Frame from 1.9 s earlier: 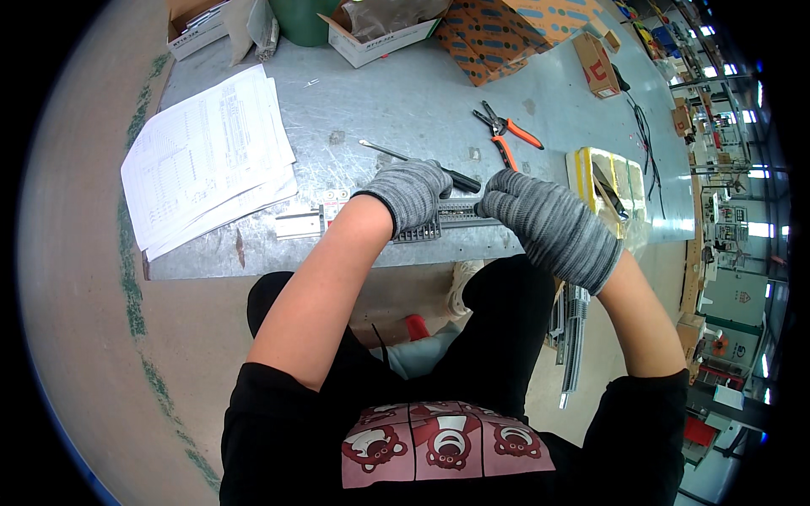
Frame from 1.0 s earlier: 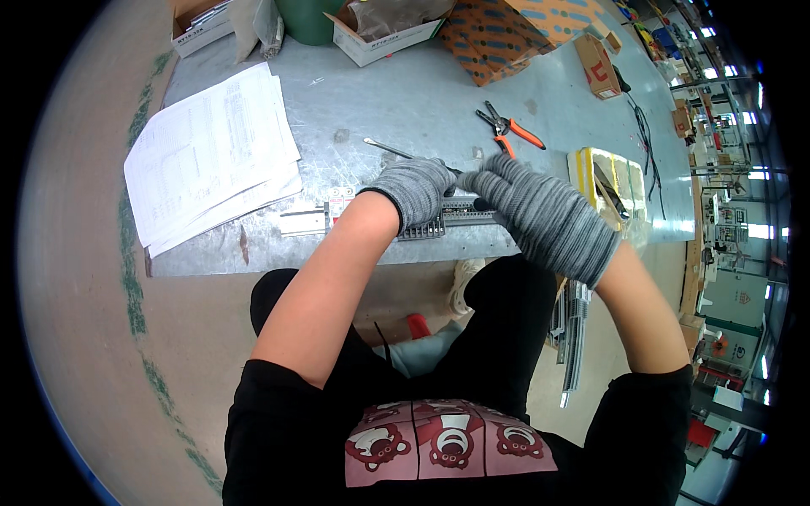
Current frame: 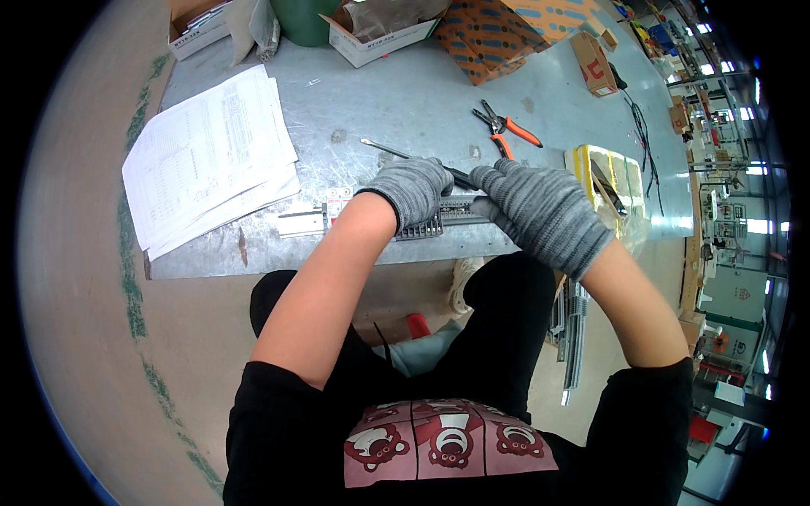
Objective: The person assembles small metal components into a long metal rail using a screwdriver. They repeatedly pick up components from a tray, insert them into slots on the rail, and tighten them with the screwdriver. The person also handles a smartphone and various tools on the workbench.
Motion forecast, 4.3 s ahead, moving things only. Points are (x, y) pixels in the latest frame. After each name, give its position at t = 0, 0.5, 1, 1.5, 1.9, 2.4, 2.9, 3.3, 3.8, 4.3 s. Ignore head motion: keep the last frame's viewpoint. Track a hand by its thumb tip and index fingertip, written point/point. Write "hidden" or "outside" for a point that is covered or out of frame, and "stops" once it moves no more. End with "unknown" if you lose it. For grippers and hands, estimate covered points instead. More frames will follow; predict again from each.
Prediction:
metal rail with grey terminal blocks: (411, 216) (410, 215) (417, 214) (414, 215) (412, 216) (416, 217) (414, 216) (413, 216) (418, 213) (462, 204)
left hand: (437, 201)/(434, 189) (436, 202)/(433, 190) (448, 200)/(444, 188) (438, 201)/(437, 191) (437, 203)/(438, 192) (442, 200)/(440, 191) (440, 201)/(438, 191) (439, 202)/(437, 193) (441, 198)/(443, 191) (491, 180)/(494, 177)
right hand: (497, 211)/(473, 174) (494, 212)/(478, 175) (497, 219)/(481, 185) (492, 205)/(478, 183) (492, 212)/(485, 196) (496, 203)/(512, 196) (503, 213)/(505, 198) (501, 214)/(499, 199) (507, 218)/(500, 202) (554, 204)/(538, 184)

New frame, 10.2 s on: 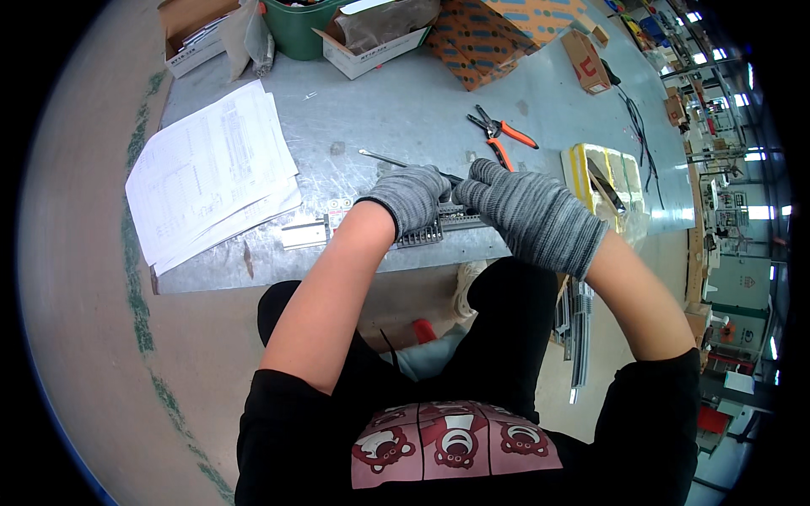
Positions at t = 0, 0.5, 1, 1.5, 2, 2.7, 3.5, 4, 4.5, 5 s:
left hand: (434, 210)/(431, 200) (438, 209)/(436, 198) (432, 213)/(431, 198) (433, 214)/(432, 202) (440, 211)/(433, 202) (439, 209)/(435, 200) (436, 209)/(432, 199) (439, 206)/(432, 197) (443, 209)/(434, 195) (454, 204)/(453, 185)
right hand: (486, 211)/(468, 187) (492, 208)/(477, 184) (495, 220)/(471, 189) (493, 215)/(483, 200) (481, 219)/(495, 207) (491, 218)/(498, 201) (480, 220)/(468, 196) (491, 219)/(450, 184) (487, 212)/(459, 181) (495, 208)/(465, 183)

